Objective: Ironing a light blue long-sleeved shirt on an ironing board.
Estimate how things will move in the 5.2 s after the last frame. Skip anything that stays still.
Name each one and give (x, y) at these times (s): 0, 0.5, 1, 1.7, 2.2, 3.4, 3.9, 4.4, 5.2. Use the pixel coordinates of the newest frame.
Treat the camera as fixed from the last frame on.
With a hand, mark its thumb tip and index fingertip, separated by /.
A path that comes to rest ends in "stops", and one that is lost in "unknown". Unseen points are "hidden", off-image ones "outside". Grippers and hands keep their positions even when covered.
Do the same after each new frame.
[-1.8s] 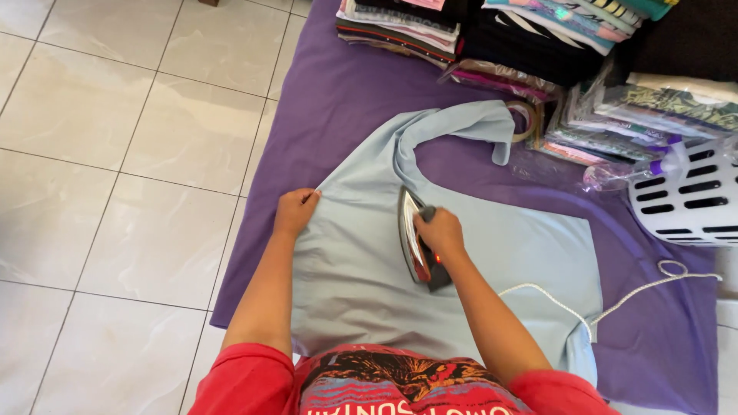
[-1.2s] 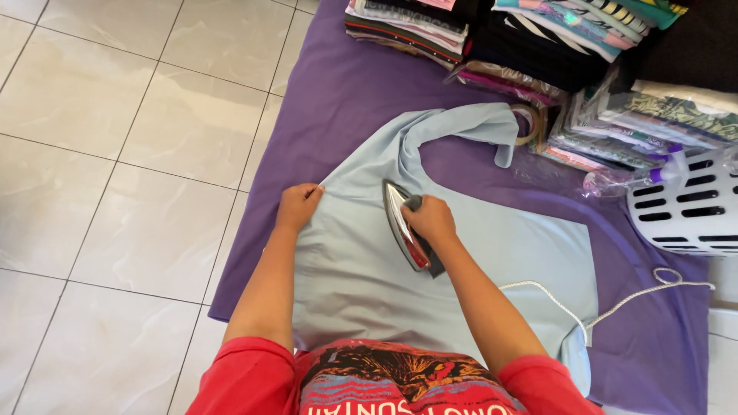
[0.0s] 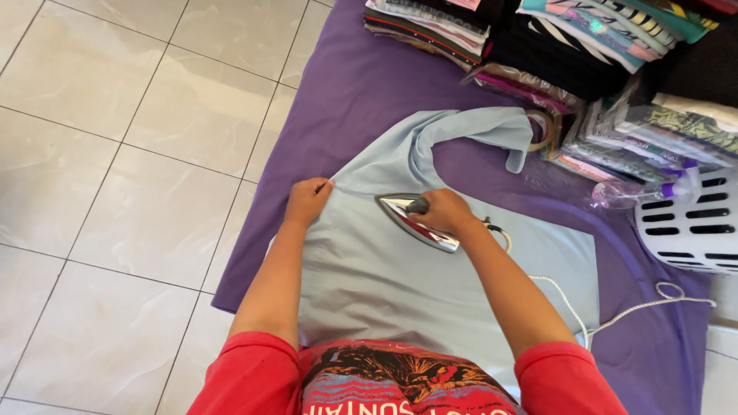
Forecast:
grey and red electric iron: (420, 221) (421, 236) (413, 222) (374, 203) (374, 229) (474, 238) (411, 222) (387, 215) (387, 216)
light blue long-sleeved shirt: (443, 265) (436, 264) (440, 259) (421, 260) (422, 271) (438, 267) (434, 271) stops
left hand: (331, 182)/(330, 182) (357, 170)/(343, 164) (344, 164)/(338, 167) (318, 203)/(307, 190) (318, 201)/(307, 193) (323, 197)/(315, 196) stops
right hand: (413, 219)/(424, 211) (412, 234)/(424, 229) (406, 217)/(415, 210) (360, 189)/(375, 185) (361, 223)/(378, 217) (467, 225)/(481, 219) (402, 218)/(412, 209) (377, 212)/(387, 203) (377, 212)/(387, 204)

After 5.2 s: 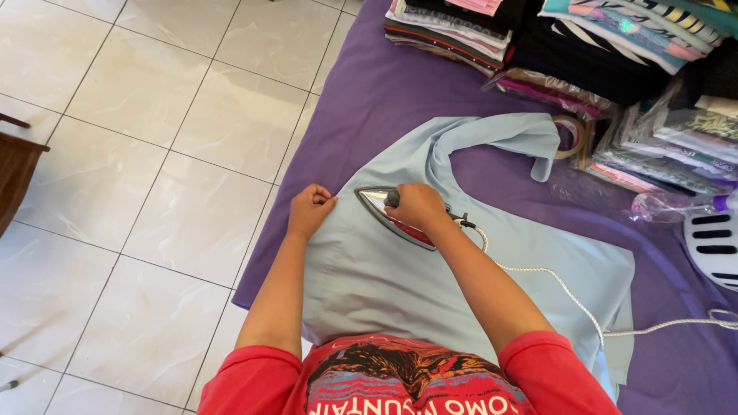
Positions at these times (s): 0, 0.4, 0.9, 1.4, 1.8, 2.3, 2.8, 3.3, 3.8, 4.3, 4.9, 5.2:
grey and red electric iron: (399, 216) (399, 215) (399, 216) (401, 218) (439, 230) (492, 247) (394, 211) (390, 206) (425, 251) (387, 231) (372, 235) (373, 230)
light blue long-sleeved shirt: (442, 272) (442, 272) (442, 272) (444, 273) (444, 276) (449, 271) (444, 273) (441, 265) (451, 246) (446, 254) (440, 260) (439, 259)
left hand: (335, 199)/(328, 199) (336, 199)/(328, 199) (336, 199)/(328, 199) (336, 198)/(329, 199) (335, 197)/(329, 198) (337, 197)/(330, 197) (337, 198)/(330, 197) (324, 233)/(298, 222) (321, 228)/(300, 221) (316, 229)/(305, 223) (310, 230)/(304, 224) (308, 230)/(303, 224)
right hand: (389, 211)/(400, 204) (389, 211)/(400, 206) (389, 212)/(401, 205) (390, 214)/(402, 206) (429, 217)/(443, 211) (482, 232)/(496, 230) (378, 202)/(396, 196) (372, 196)/(391, 190) (415, 249)/(425, 239) (365, 218)/(386, 218) (354, 230)/(369, 222) (358, 220)/(376, 213)

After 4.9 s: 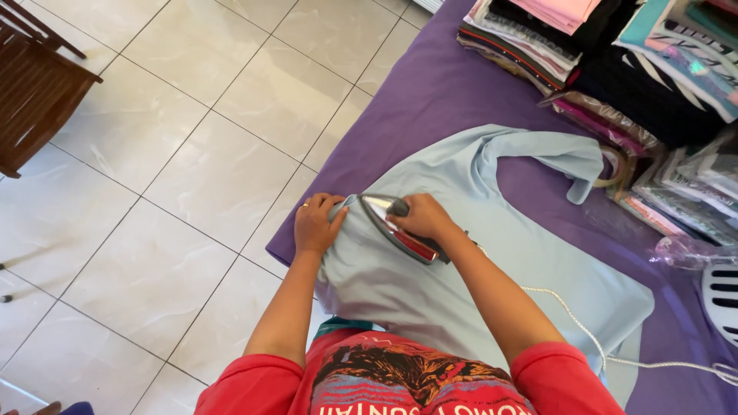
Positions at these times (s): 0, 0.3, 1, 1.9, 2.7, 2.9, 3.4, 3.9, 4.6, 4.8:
grey and red electric iron: (404, 227) (406, 223) (425, 211) (519, 287) (429, 250) (491, 281) (416, 259) (457, 300) (412, 274) (402, 266)
light blue long-sleeved shirt: (467, 265) (466, 265) (463, 270) (472, 263) (472, 267) (467, 257) (477, 265) (474, 261) (484, 264) (483, 261)
left hand: (345, 208)/(341, 201) (344, 208)/(340, 202) (344, 209)/(341, 203) (329, 247)/(307, 233) (316, 246)/(305, 239) (323, 270)/(315, 272) (319, 267)/(312, 272) (318, 266)/(313, 272) (318, 262)/(311, 265) (316, 261)/(309, 266)
right hand: (389, 218)/(403, 214) (394, 209)/(412, 207) (413, 188)/(432, 189) (511, 287)/(517, 281) (420, 251)/(428, 242) (487, 289)/(493, 283) (405, 264)/(411, 252) (446, 309)/(456, 299) (393, 269)/(407, 264) (386, 262)/(397, 253)

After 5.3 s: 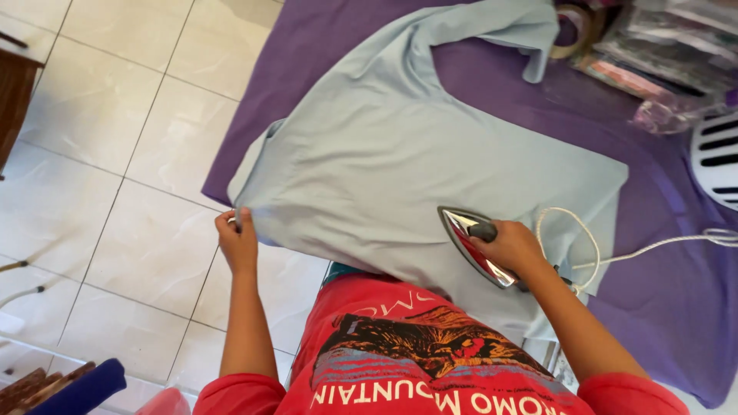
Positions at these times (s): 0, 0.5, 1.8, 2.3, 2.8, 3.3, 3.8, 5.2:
grey and red electric iron: (482, 247) (488, 244) (382, 228) (375, 240) (442, 259) (346, 217) (401, 233) (456, 257)
light blue long-sleeved shirt: (427, 184) (429, 180) (454, 195) (451, 192) (453, 191) (456, 195) (440, 193) (438, 185)
left hand: (246, 209)/(239, 215) (229, 190)/(232, 201) (297, 173)/(282, 180) (291, 167)/(283, 173) (278, 198)/(271, 208) (288, 208)/(288, 216) (339, 218)/(329, 186) (427, 274)/(419, 245)
right hand: (469, 242)/(483, 236) (472, 246)/(484, 234) (357, 227)/(377, 223) (353, 257)/(367, 248) (428, 261)/(446, 259) (321, 215)/(341, 209) (388, 221)/(406, 219) (564, 250)/(571, 247)

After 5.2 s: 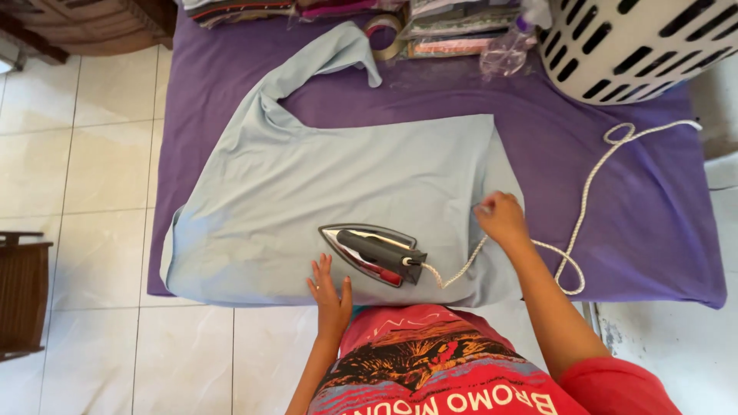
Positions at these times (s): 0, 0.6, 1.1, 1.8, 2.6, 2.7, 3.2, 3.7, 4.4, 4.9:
grey and red electric iron: (374, 254) (374, 254) (374, 254) (374, 254) (374, 254) (374, 254) (389, 251) (474, 214) (362, 238) (458, 209)
light blue long-sleeved shirt: (340, 202) (356, 208) (355, 208) (351, 207) (343, 214) stops
left hand: (346, 280)/(327, 257) (366, 280)/(356, 256) (360, 290)/(352, 268) (357, 291)/(348, 269) (353, 289)/(340, 266) (350, 286)/(336, 264) (340, 250)/(323, 226) (354, 257)/(324, 224) (304, 228)/(295, 207) (337, 252)/(333, 226)
right hand: (474, 210)/(483, 205) (538, 240)/(546, 240) (511, 193)/(521, 196) (505, 199)/(524, 204) (443, 218)/(448, 218) (381, 243)/(394, 236) (365, 246)/(388, 244) (467, 192)/(491, 207) (328, 240)/(357, 238) (447, 181)/(465, 205)

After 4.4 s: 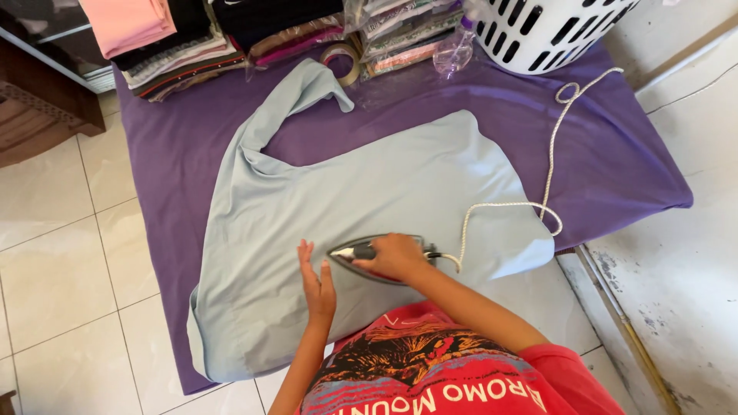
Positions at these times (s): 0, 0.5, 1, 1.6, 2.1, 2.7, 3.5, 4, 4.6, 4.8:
grey and red electric iron: (379, 257) (462, 205) (375, 241) (499, 191) (490, 177) (468, 183) (446, 199) (475, 190) (477, 156) (490, 171)
left hand: (324, 263)/(308, 244) (359, 278)/(347, 254) (352, 271)/(330, 252) (382, 287)/(364, 267) (380, 295)/(363, 279) (378, 294)/(366, 279) (378, 295)/(367, 281) stops
right hand: (354, 268)/(379, 258) (452, 181)/(472, 199) (354, 250)/(376, 236) (487, 178)/(507, 178) (474, 168)/(500, 167) (452, 176)/(474, 170) (431, 195)/(445, 183) (468, 197)/(472, 178) (468, 133)/(489, 138) (481, 149)/(501, 154)

